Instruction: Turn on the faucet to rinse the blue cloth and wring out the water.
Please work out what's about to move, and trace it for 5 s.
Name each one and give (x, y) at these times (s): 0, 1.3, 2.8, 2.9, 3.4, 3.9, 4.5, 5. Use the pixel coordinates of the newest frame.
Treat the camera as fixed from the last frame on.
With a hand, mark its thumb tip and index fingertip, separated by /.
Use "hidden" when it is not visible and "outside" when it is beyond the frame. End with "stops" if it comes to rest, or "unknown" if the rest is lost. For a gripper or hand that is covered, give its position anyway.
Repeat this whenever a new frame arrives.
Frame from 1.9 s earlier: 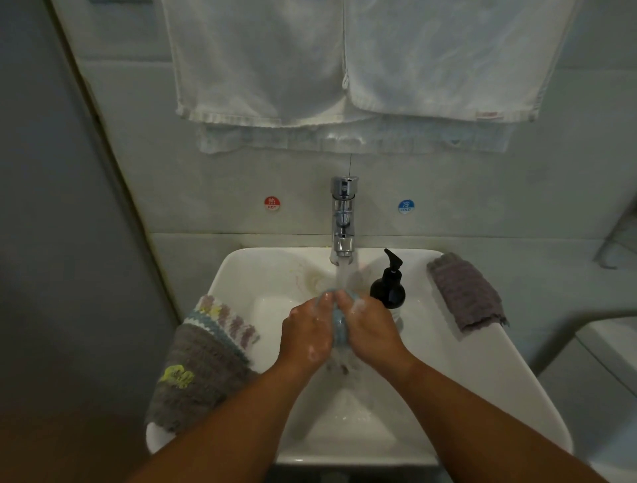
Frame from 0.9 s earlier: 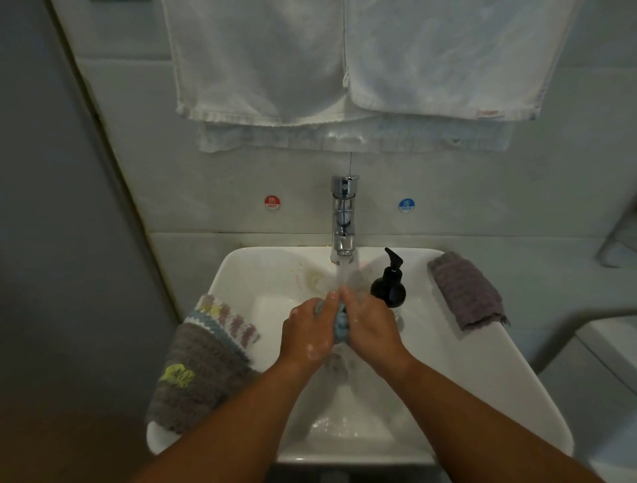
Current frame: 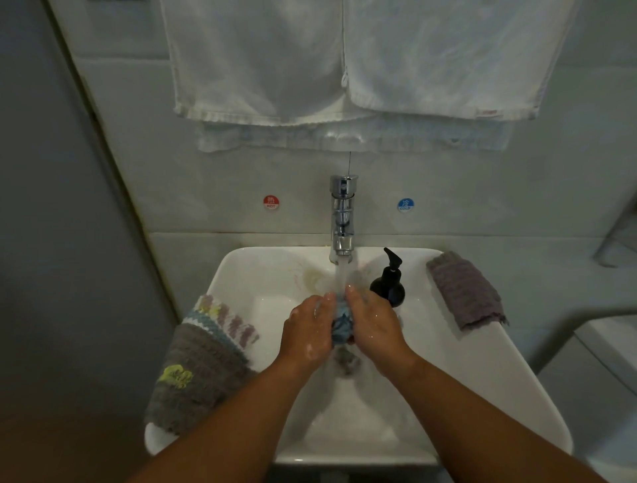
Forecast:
blue cloth: (341, 323) (335, 299) (324, 284) (336, 289) hidden hidden (335, 298) (347, 279)
left hand: (333, 286)/(339, 304) (331, 296)/(327, 279) (320, 275)/(324, 274) (318, 276)/(327, 280) (333, 284)/(334, 287) (332, 282)/(331, 290) (324, 270)/(327, 271) (342, 276)/(347, 283)
right hand: (350, 283)/(340, 299) (337, 294)/(333, 278) (334, 283)/(328, 294) (335, 279)/(334, 277) (334, 280)/(334, 292) (342, 272)/(334, 300) (341, 279)/(336, 279) (351, 265)/(345, 272)

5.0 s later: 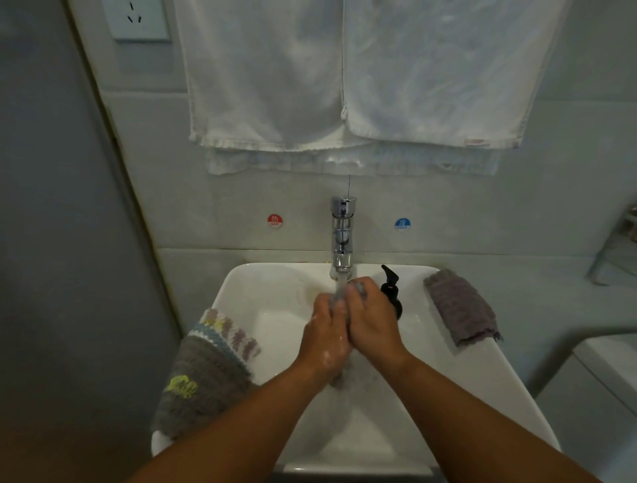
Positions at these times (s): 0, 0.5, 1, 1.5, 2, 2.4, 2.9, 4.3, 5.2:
blue cloth: (346, 295) (334, 297) (339, 320) (337, 229) (332, 262) (340, 317) (341, 326) hidden hidden
left hand: (341, 292)/(346, 299) (334, 284)/(338, 283) (329, 304)/(333, 302) (324, 207)/(325, 207) (318, 240)/(325, 236) (334, 299)/(341, 294) (325, 298)/(330, 312) (334, 310)/(331, 307) (326, 294)/(338, 317)
right hand: (350, 281)/(344, 288) (347, 289)/(339, 303) (343, 303)/(340, 304) (340, 207)/(345, 186) (333, 238)/(340, 211) (348, 289)/(343, 293) (339, 299)/(332, 305) (342, 307)/(340, 317) (340, 293)/(333, 314)

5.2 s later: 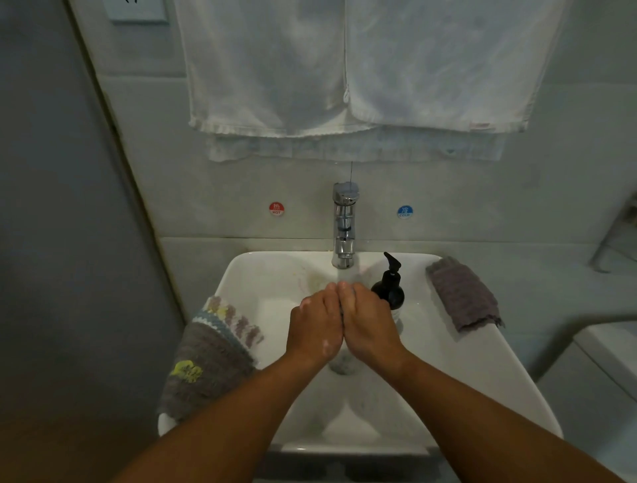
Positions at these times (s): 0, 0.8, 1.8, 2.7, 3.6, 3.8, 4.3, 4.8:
left hand: (329, 281)/(341, 304) (325, 283)/(336, 307) (329, 307)/(332, 294) (286, 284)/(300, 282) (290, 291)/(289, 288) (296, 295)/(290, 286) (286, 291)/(288, 288) (275, 281)/(277, 285)
right hand: (342, 279)/(335, 300) (339, 291)/(339, 303) (352, 310)/(338, 290) (386, 288)/(375, 279) (394, 282)/(383, 280) (398, 280)/(381, 280) (398, 288)/(387, 286) (399, 283)/(393, 282)

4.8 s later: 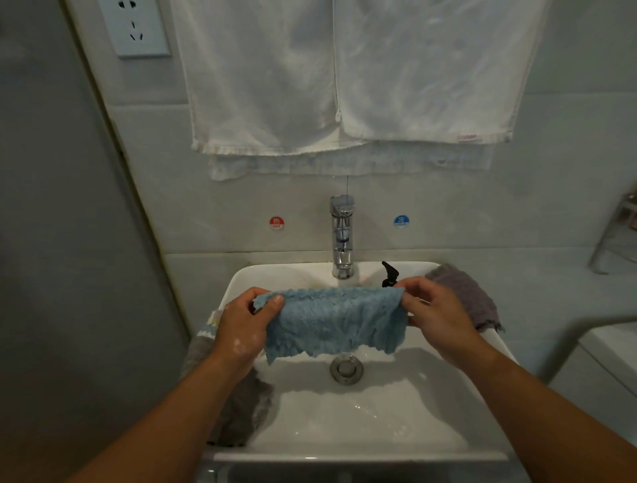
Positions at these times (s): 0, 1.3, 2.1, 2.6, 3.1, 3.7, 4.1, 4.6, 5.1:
blue cloth: (334, 321) (336, 321) (342, 320) (343, 320) (345, 318) (344, 346) (347, 347) (354, 339) (358, 350)
left hand: (276, 293)/(279, 297) (273, 287)/(277, 289) (273, 286)/(274, 290) (264, 281)/(273, 293) (263, 285)/(269, 297) (322, 301)/(326, 307) (330, 312)/(341, 300) (332, 313)/(336, 307) (319, 307)/(327, 316)
right hand: (397, 292)/(391, 290) (396, 290)/(392, 299) (398, 269)/(402, 290) (398, 277)/(402, 293) (397, 280)/(399, 295) (348, 300)/(351, 305) (338, 306)/(339, 296) (366, 293)/(357, 291) (380, 297)/(381, 313)

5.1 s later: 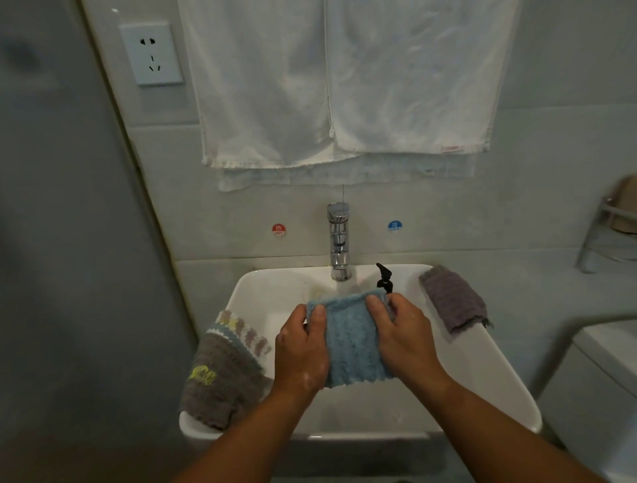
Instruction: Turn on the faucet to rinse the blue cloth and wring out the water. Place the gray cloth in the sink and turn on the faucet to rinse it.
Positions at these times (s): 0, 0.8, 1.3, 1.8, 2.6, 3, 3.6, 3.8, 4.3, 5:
blue cloth: (351, 339) (477, 305) (461, 305) (449, 298) stops
gray cloth with yellow stain: (221, 378) (221, 378) (221, 378) (221, 378) (221, 378) (224, 384) (287, 349) (340, 378) (349, 392) (349, 393)
left hand: (317, 301)/(324, 311) (441, 270)/(436, 285) (429, 279)/(425, 295) (409, 298)/(400, 315) (192, 346)/(204, 336) (195, 350)/(198, 347) (254, 321)/(256, 317) (296, 344)/(297, 342) (306, 360)/(307, 355) (302, 376)/(313, 359)
right hand: (372, 293)/(373, 308) (486, 273)/(482, 291) (469, 278)/(463, 293) (431, 288)/(440, 281) (237, 366)/(244, 352) (236, 370)/(248, 360) (311, 333)/(314, 329) (359, 349)/(361, 343) (377, 358)/(370, 345) (333, 219)/(334, 206)

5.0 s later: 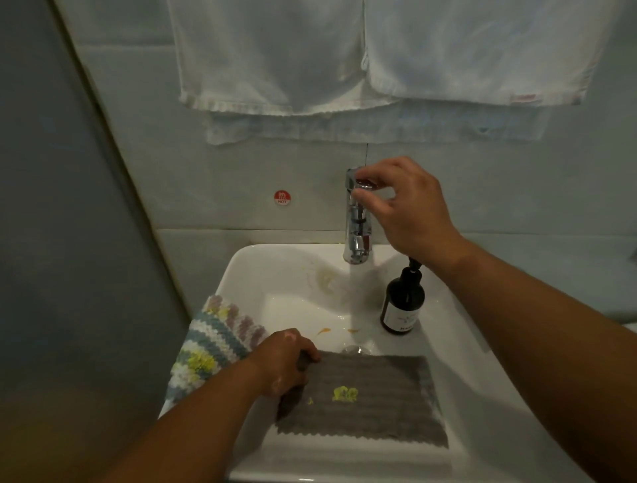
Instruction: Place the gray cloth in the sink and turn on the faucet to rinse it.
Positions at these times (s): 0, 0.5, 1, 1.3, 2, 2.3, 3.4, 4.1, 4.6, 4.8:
gray cloth with yellow stain: (360, 396) (356, 393) (353, 391) (351, 391) (348, 391) (348, 391) (348, 391) (333, 393) stops
black soap pump bottle: (403, 301) (403, 301) (403, 301) (403, 301) (403, 301) (403, 301) (401, 299) (402, 396) (399, 411) (399, 413)
left hand: (306, 374)/(318, 352) (301, 365)/(315, 346) (294, 364)/(311, 346) (287, 365)/(307, 348) (290, 370)/(305, 347) (288, 371)/(305, 348) (286, 372)/(305, 351) (289, 370)/(304, 350) (286, 367)/(305, 349) (286, 366)/(305, 349)
right hand: (356, 189)/(358, 171) (352, 166)/(354, 158) (352, 162)/(354, 157) (354, 162)/(354, 157) (357, 162)/(355, 157) (361, 188)/(358, 174) (386, 303)/(400, 277) (360, 396)/(331, 323) (357, 415)/(322, 360) (356, 419)/(319, 362)

